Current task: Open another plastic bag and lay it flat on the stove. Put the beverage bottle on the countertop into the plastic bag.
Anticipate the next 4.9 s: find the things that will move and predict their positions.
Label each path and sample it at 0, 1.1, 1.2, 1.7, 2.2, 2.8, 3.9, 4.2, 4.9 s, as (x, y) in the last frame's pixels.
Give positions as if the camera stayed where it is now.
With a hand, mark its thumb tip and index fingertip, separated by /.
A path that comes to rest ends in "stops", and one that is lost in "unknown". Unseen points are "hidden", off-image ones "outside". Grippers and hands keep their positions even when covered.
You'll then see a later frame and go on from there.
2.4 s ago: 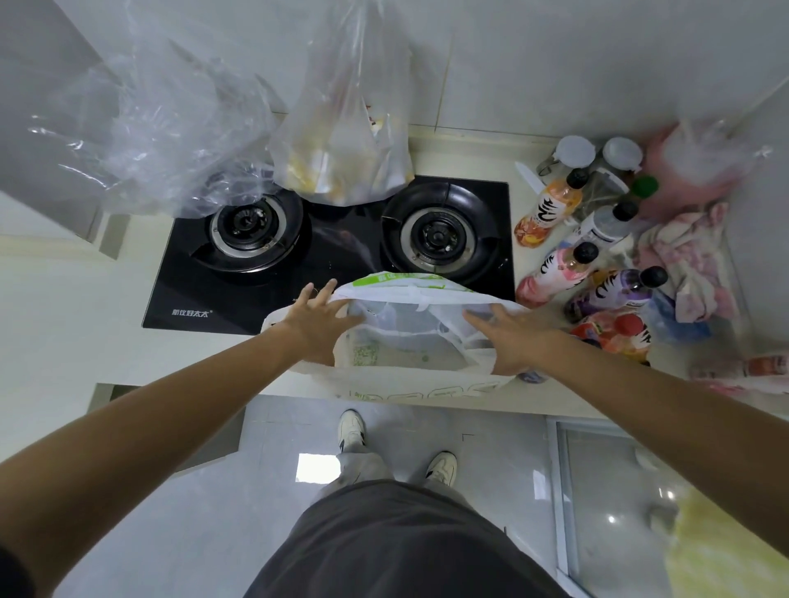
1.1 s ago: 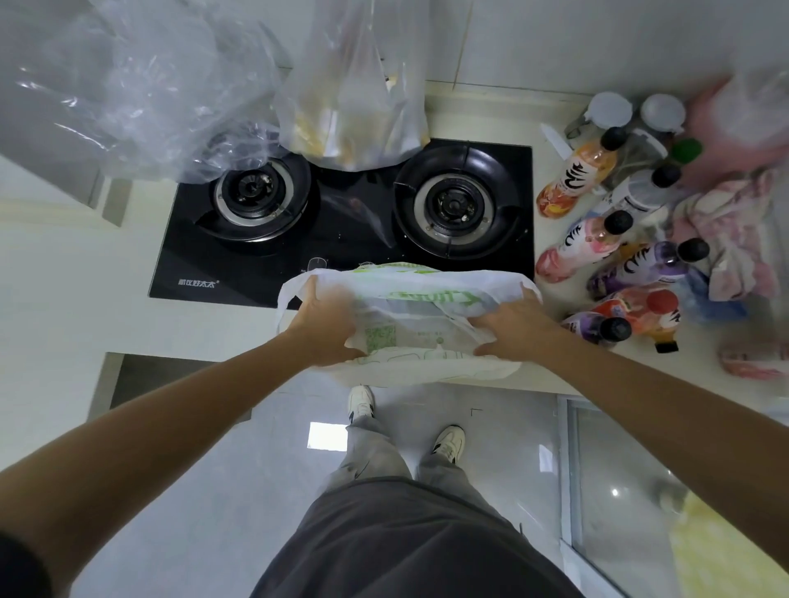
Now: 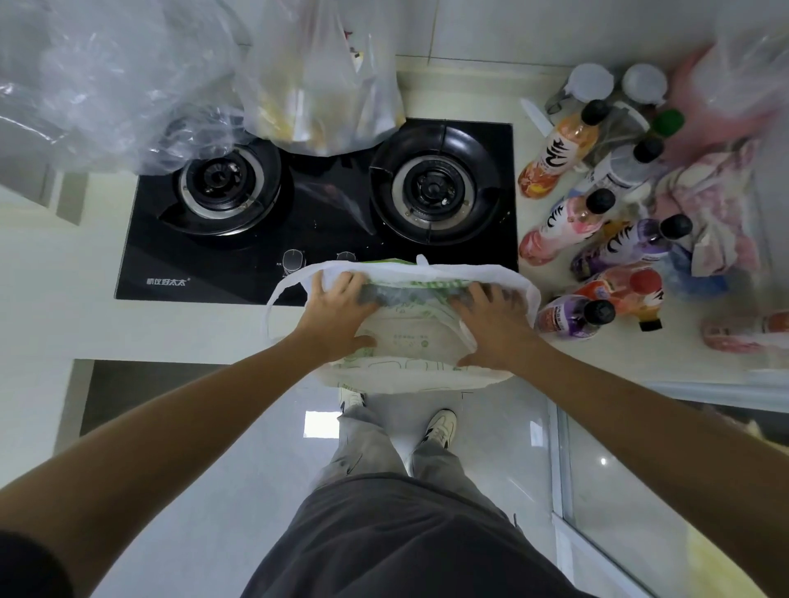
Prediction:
white plastic bag with green print: (411, 328) (458, 358) stops
purple drink bottle with black cap: (570, 317) (570, 317) (570, 317) (589, 338) (606, 338) (491, 302) (466, 347) (538, 349) (590, 343)
orange-red drink bottle with red cap: (619, 290) (619, 290) (619, 290) (606, 296) (619, 300) (560, 267) (513, 347) (578, 351) (618, 341)
left hand: (374, 347)/(378, 302) (466, 295)/(461, 248) (496, 288)/(492, 238) (623, 346)/(612, 299) (633, 321)/(625, 287) (517, 278)/(496, 251) (475, 342)/(460, 326) (550, 343)/(535, 325) (607, 341)/(584, 326)
right hand: (456, 369)/(455, 297) (501, 301)/(520, 266) (526, 291)/(545, 256) (641, 298)/(652, 278) (648, 289)/(673, 288) (594, 247)/(613, 239) (526, 347)/(536, 332) (599, 351)/(611, 339) (635, 343)/(652, 336)

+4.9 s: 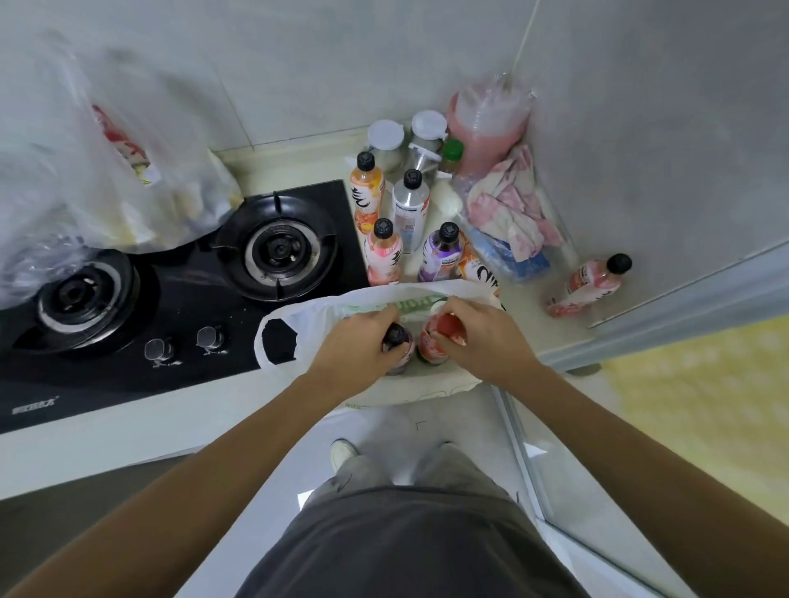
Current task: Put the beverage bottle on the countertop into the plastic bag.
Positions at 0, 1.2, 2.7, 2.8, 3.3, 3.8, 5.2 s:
pink drink bottle with black cap: (382, 253) (382, 253) (365, 310) (368, 318) (401, 310) stops
purple drink bottle with black cap: (441, 254) (441, 254) (424, 290) (420, 299) (433, 298) stops
left hand: (407, 342)/(387, 336) (420, 354)/(405, 333) (370, 279)/(348, 280) (375, 291)/(353, 292) (412, 291)/(388, 293) (424, 304)/(398, 296) (375, 308)/(351, 296)
right hand: (435, 337)/(446, 327) (437, 348)/(447, 327) (420, 266)/(442, 262) (415, 283)/(438, 279) (434, 295)/(445, 285) (444, 297)/(444, 286) (470, 296)/(473, 281)

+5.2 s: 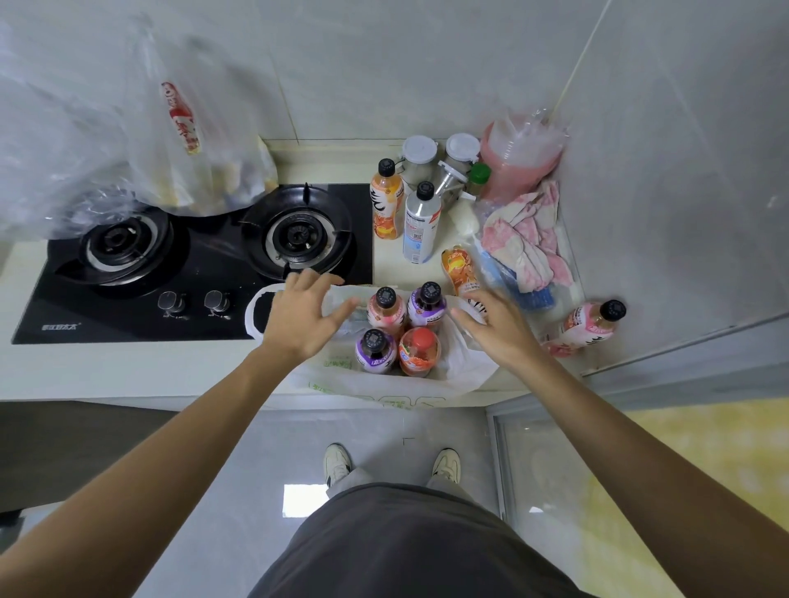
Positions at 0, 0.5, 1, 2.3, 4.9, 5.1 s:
white plastic bag with green print: (376, 370) (378, 378) (389, 388) (442, 373) stops
purple drink bottle with black cap: (376, 350) (376, 350) (377, 352) (436, 337) stops
orange-red drink bottle with red cap: (419, 350) (419, 350) (418, 351) (477, 334) stops
pink drink bottle with black cap: (386, 312) (386, 312) (386, 310) (437, 296) hidden (437, 302)
purple drink bottle with black cap: (427, 306) (427, 306) (427, 305) (475, 295) hidden (471, 300)
orange drink bottle with black cap: (465, 277) (465, 277) (465, 277) (465, 277) hidden (505, 234)
pink drink bottle with black cap: (582, 328) (582, 328) (582, 328) (582, 328) (585, 322) (583, 307)
left hand: (355, 300)/(340, 286) (328, 323)/(303, 315) (366, 309)/(383, 334) (415, 296)/(426, 314) unknown
right hand: (452, 310)/(462, 298) (462, 341)/(462, 347) (446, 312)/(432, 328) (493, 301)/(470, 318) (602, 315)/(607, 301) (594, 288)/(602, 284)

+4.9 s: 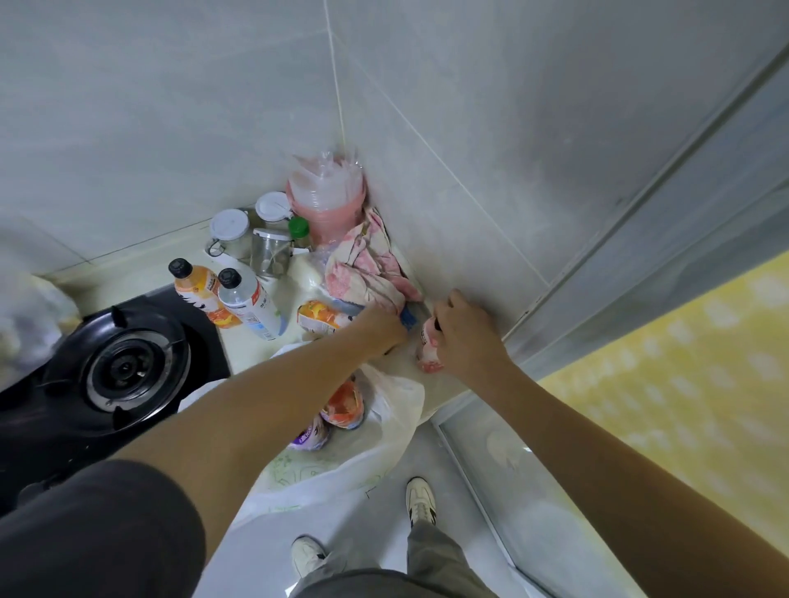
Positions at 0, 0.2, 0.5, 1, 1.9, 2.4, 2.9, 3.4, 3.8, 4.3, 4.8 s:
purple drink bottle with black cap: (308, 435) (308, 435) (308, 435) (308, 435) (308, 435) (308, 435) (308, 435) (308, 435) (308, 435) (305, 419) (307, 408)
pink drink bottle with black cap: hidden (289, 385) (289, 385) (289, 385) (289, 385) (289, 385) (289, 385) (289, 385) (289, 385) (284, 381) (279, 368)
orange drink bottle with black cap: hidden (300, 310) (303, 299) (164, 361) (236, 486) (242, 463) (248, 455) (247, 444) (240, 433) (224, 428) (224, 428)
pink drink bottle with black cap: (430, 345) (419, 335) (374, 316) (240, 330) (234, 402) (238, 397) (234, 395) (233, 386) (230, 378) stops
right hand: (441, 333)/(441, 317) (419, 314)/(425, 307) (381, 295)/(382, 285) (232, 305)/(225, 285) (220, 397)/(211, 390) (225, 394)/(213, 386) (220, 394)/(214, 385) (224, 385)/(215, 375) (223, 376)/(213, 364) (268, 397)/(261, 382) (278, 373)/(266, 361)

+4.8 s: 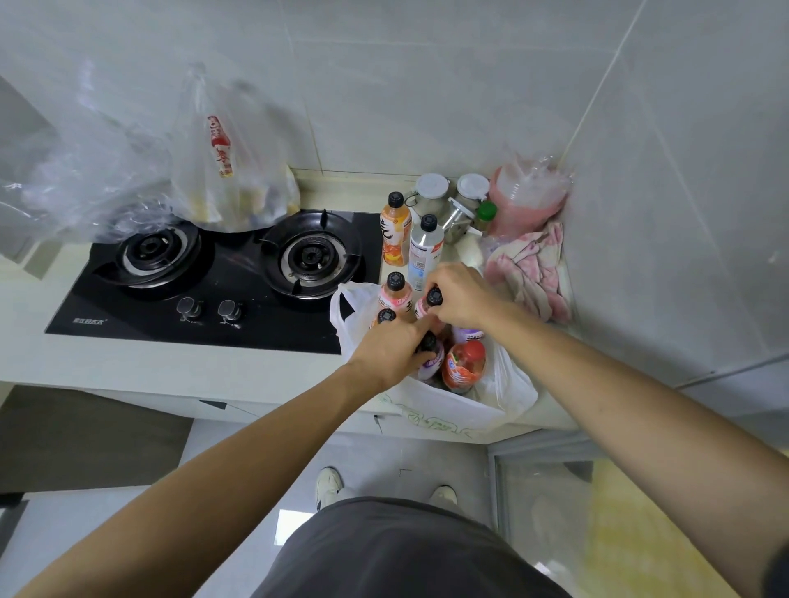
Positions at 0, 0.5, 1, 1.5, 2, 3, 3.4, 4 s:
purple drink bottle with black cap: (427, 356) (426, 343) (425, 334) stops
pink drink bottle with black cap: (430, 309) (437, 298) stops
orange drink bottle with black cap: (394, 229) (394, 229) (394, 229) (397, 230) (384, 228) (349, 355) (372, 379) (385, 380)
clear white-label bottle with black cap: (424, 249) (424, 249) (424, 249) (421, 245) (433, 240) (414, 356) (429, 381) (426, 409)
left hand: (427, 350)/(434, 321) (426, 323)/(425, 304) (403, 236)/(391, 242) (406, 209)/(398, 192) (391, 204)/(382, 201) (350, 312)/(329, 303) (376, 356)/(351, 351) (389, 368)/(364, 362)
right hand: (435, 311)/(430, 297) (442, 296)/(434, 281) (434, 239)/(437, 217) (419, 225)/(430, 217) (432, 224)/(444, 219) (425, 292)/(449, 292) (433, 349)/(456, 348) (426, 386)/(444, 386)

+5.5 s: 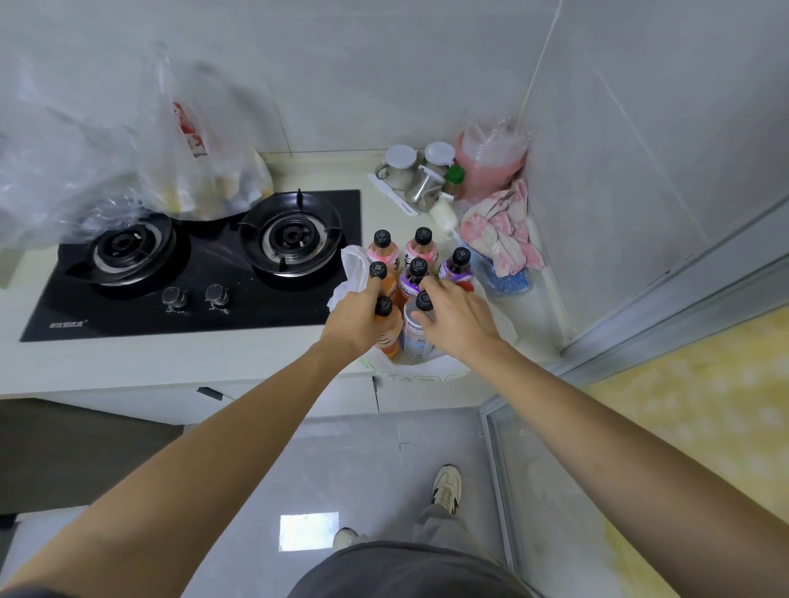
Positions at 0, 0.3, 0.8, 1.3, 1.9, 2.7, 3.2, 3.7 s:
white plastic bag with green print: (425, 358) (425, 358) (426, 356) (421, 344) (414, 313) (418, 300) (418, 255) (408, 193)
purple drink bottle with black cap: (415, 277) (415, 277) (415, 277) (415, 277) (417, 279) (421, 273) (411, 236) hidden
pink drink bottle with black cap: (420, 247) (420, 247) (420, 247) (420, 247) (422, 246) (428, 242) (422, 212) (414, 163)
purple drink bottle with black cap: (456, 269) (456, 269) (456, 269) (456, 269) (452, 265) hidden hidden (438, 165)
orange drink bottle with black cap: (388, 329) (385, 328) (383, 327) (383, 327) (394, 312) (405, 296) hidden hidden
clear white-label bottle with black cap: (418, 329) (421, 324) (421, 324) (421, 324) (424, 301) hidden hidden hidden
left hand: (393, 316)/(383, 303) (386, 317)/(381, 301) (373, 285)/(351, 272) (358, 269)/(345, 286) (367, 168)/(372, 186) (382, 129)/(396, 145) (390, 59)/(399, 79) (393, 16)/(399, 39)
right hand: (417, 310)/(426, 291) (474, 276)/(478, 277) (469, 315)/(481, 296) (486, 278)/(495, 288) (478, 190)/(471, 204) (470, 154)/(458, 175) (467, 93)/(454, 110) (467, 47)/(454, 68)

